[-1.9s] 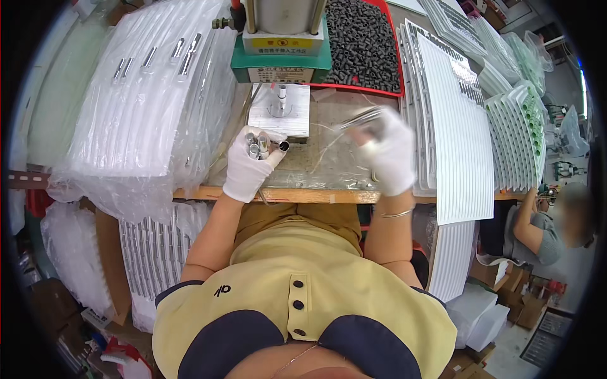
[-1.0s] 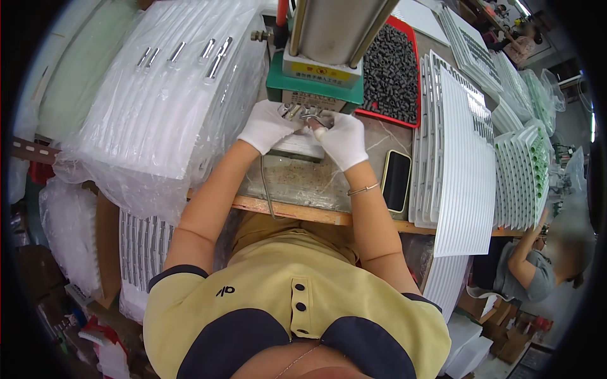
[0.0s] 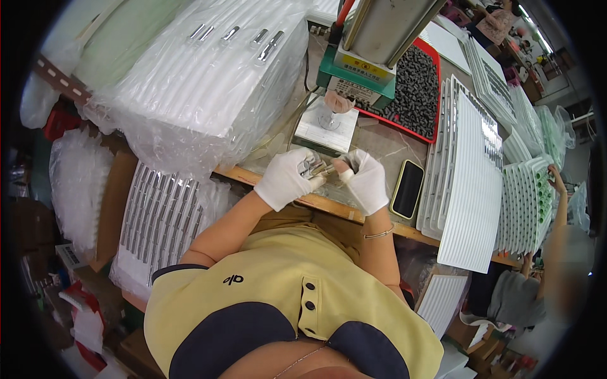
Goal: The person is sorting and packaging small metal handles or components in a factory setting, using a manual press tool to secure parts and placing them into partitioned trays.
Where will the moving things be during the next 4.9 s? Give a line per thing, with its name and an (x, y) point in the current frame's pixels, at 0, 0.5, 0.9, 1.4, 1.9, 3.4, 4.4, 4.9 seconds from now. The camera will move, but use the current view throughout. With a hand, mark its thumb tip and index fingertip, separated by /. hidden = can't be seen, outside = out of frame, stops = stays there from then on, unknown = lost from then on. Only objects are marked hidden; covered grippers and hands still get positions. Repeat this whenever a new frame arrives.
bunch of silver tubes: (313, 169) (225, 223) (143, 269) (135, 261) (130, 257) hidden hidden hidden
silver metal tube: (331, 118) (331, 118) (331, 118) (331, 118) (331, 118) (376, 147) (239, 226) (125, 251)
left hand: (322, 180)/(314, 167) (235, 236)/(230, 221) (151, 281)/(142, 270) (138, 259)/(131, 257) (120, 262)/(119, 254) (278, 181)/(274, 166) (244, 229)/(240, 218) (126, 260)/(122, 259)
right hand: (336, 164)/(341, 166) (309, 177)/(318, 176) (354, 148)/(351, 151) (380, 121)/(378, 122) (364, 87)/(381, 83) (371, 142)/(375, 136) (256, 209)/(252, 205) (255, 209)/(250, 195)

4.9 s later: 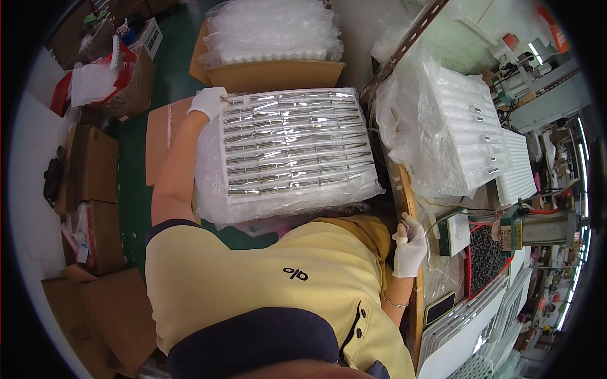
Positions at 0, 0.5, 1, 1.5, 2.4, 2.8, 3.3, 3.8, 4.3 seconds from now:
silver metal tube: (483, 138) (483, 138) (483, 138) (483, 138) (478, 127) (478, 133) (503, 131) (457, 249) (452, 247)
left hand: (227, 105)/(224, 98) (226, 124)/(220, 108) (252, 183)/(240, 154) (335, 49)/(337, 21) (475, 133)/(471, 124) (474, 135)/(470, 127) (498, 128)/(497, 122) (454, 254)/(458, 248) (451, 250)/(454, 245)
right hand: (400, 226)/(406, 215) (399, 226)/(405, 217) (397, 234)/(401, 225) (398, 232)/(403, 225) (467, 278)/(466, 280) (475, 270)/(474, 271) (477, 267)/(475, 269) (473, 277)/(472, 276) (467, 281)/(466, 279)

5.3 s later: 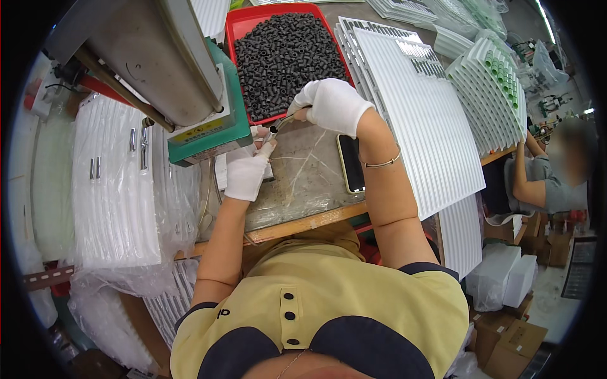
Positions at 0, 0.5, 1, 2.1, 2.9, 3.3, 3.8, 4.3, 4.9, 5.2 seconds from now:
metal tweezers: (287, 118) (296, 133) (385, 115) (431, 223) (442, 197) hidden hidden hidden hidden outside
white grooved plastic tray: (417, 114) (417, 114) (430, 121) (431, 163) (425, 172) (454, 165) (456, 180) (483, 174) outside outside
silver metal tube: (268, 135) (281, 141) (283, 145) (360, 134) (383, 93) (418, 62) (438, 49) (496, 19) hidden (50, 282)
left hand: (273, 144)/(265, 134) (286, 149)/(279, 139) (285, 153)/(281, 145) (385, 108)/(370, 121) (412, 62)/(399, 78) (443, 29)/(421, 57) (472, 11)/(450, 47) unknown
right hand: (303, 115)/(297, 115) (313, 137)/(309, 131) (397, 129)/(400, 128) (446, 230)/(451, 222) (446, 199)/(437, 201) (436, 207)/(427, 205) (428, 225)/(422, 222) (468, 212)/(451, 201) (404, 31)/(417, 21) outside

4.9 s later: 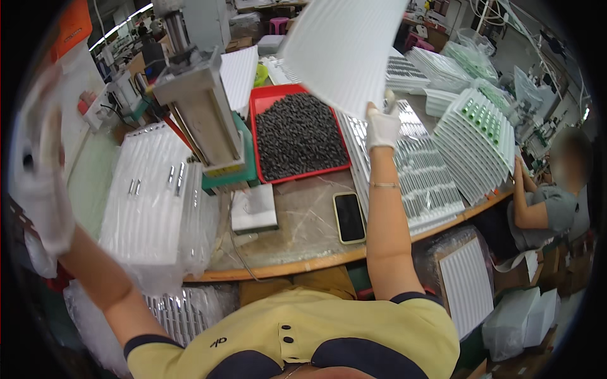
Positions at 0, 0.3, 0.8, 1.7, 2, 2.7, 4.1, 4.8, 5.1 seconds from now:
metal tweezers: hidden (306, 68) hidden hidden hidden (449, 236) hidden hidden (400, 200)
white grooved plastic tray: (343, 52) (308, 28) (203, 86) (213, 84) stops
silver metal tube: (29, 162) (68, 246) (95, 304) (101, 297) (112, 253) (129, 206) (280, 234) (273, 245) (281, 248)
left hand: (55, 117)/(53, 82) (73, 227)/(72, 218) (96, 288)/(95, 283) (107, 266)/(107, 260) (126, 242)/(124, 230) (137, 203)/(133, 200) (288, 244)/(284, 232) (275, 252)/(270, 241) (279, 254)/(275, 244)
right hand: (375, 100)/(386, 90) (298, 75)/(303, 81) (227, 110)/(233, 114) (247, 92)/(253, 96) (377, 169)/(371, 160) (440, 234)/(440, 234) (391, 210)/(399, 212) (380, 208)/(389, 207) (393, 203)/(399, 203)

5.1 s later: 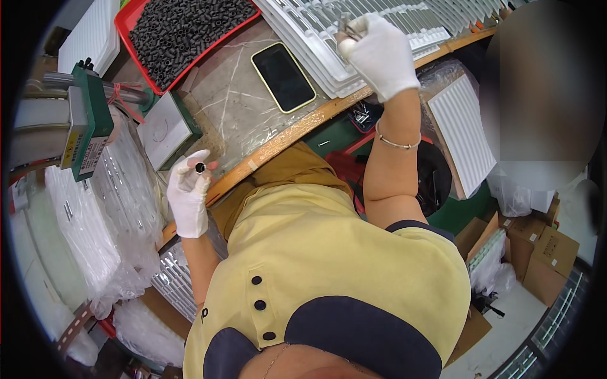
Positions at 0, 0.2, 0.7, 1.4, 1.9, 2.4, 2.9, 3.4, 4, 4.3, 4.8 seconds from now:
metal tweezers: (349, 32) (359, 45) (248, 94) (226, 193) (168, 124) (195, 89) (226, 56) (211, 30) (225, 33) (220, 44) (212, 69)
silver metal tube: (200, 169) (192, 155) (213, 180) (176, 190) (152, 131) (146, 140) stops
silver metal tube: (65, 208) (65, 208) (65, 208) (65, 208) (65, 208) (67, 217) (68, 212) (171, 221) (189, 135) (192, 131) (194, 141)
shiny silver cap: (343, 23) (341, 38) (162, 133) (174, 189) (141, 127) (136, 138) stops
left hand: (210, 172)/(199, 161) (208, 159)/(195, 150) (243, 173)/(227, 169) (218, 175)/(203, 171) (153, 227)/(126, 217) (68, 220)/(62, 220) (74, 206)/(73, 210) (175, 228)/(162, 218) (192, 144)/(185, 138) (193, 140)/(185, 134) (194, 149)/(188, 144)
right hand: (338, 39)/(349, 36) (333, 42)/(346, 40) (207, 108)/(215, 105) (208, 176)/(198, 165) (174, 125)/(171, 115) (190, 124)/(198, 102) (228, 59)/(234, 53) (222, 30)/(227, 24) (235, 29)/(233, 32) (240, 24)/(239, 24) (253, 17)/(250, 16)

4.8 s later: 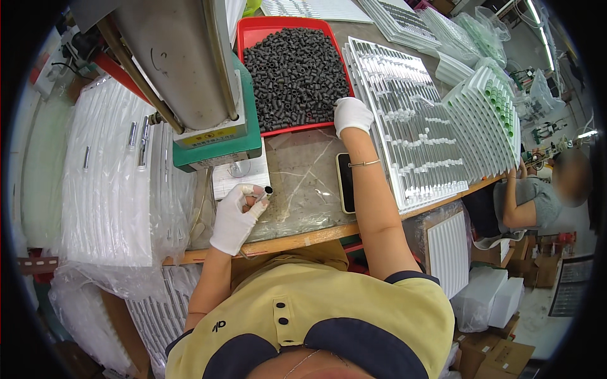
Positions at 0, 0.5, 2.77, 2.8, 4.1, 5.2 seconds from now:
metal tweezers: (311, 146) (303, 174) (293, 203) (292, 202) (275, 216) hidden
silver metal tube: (237, 169) (237, 169) (237, 169) (237, 169) (252, 227) hidden
silver metal tube: (265, 194) (275, 182) (267, 201) (266, 201) (236, 166) (236, 166)
silver metal tube: (86, 157) (86, 157) (86, 157) (86, 157) (86, 157) (43, 187)
shiny silver cap: (234, 164) (234, 164) (234, 164) (234, 164) (258, 225) hidden
shiny silver cap: hidden hidden (277, 194) (279, 198) (233, 161) (233, 161)
left hand: (266, 203)/(259, 194) (278, 190)/(272, 180) (278, 209)/(269, 198) (277, 208)/(268, 197) (261, 227)/(250, 223) (51, 191)/(54, 186)
right hand: (346, 116)/(343, 113) (315, 173)/(311, 166) (279, 205)/(281, 190) (278, 206)/(279, 190) (261, 222)/(259, 212) (351, 131)/(349, 127)

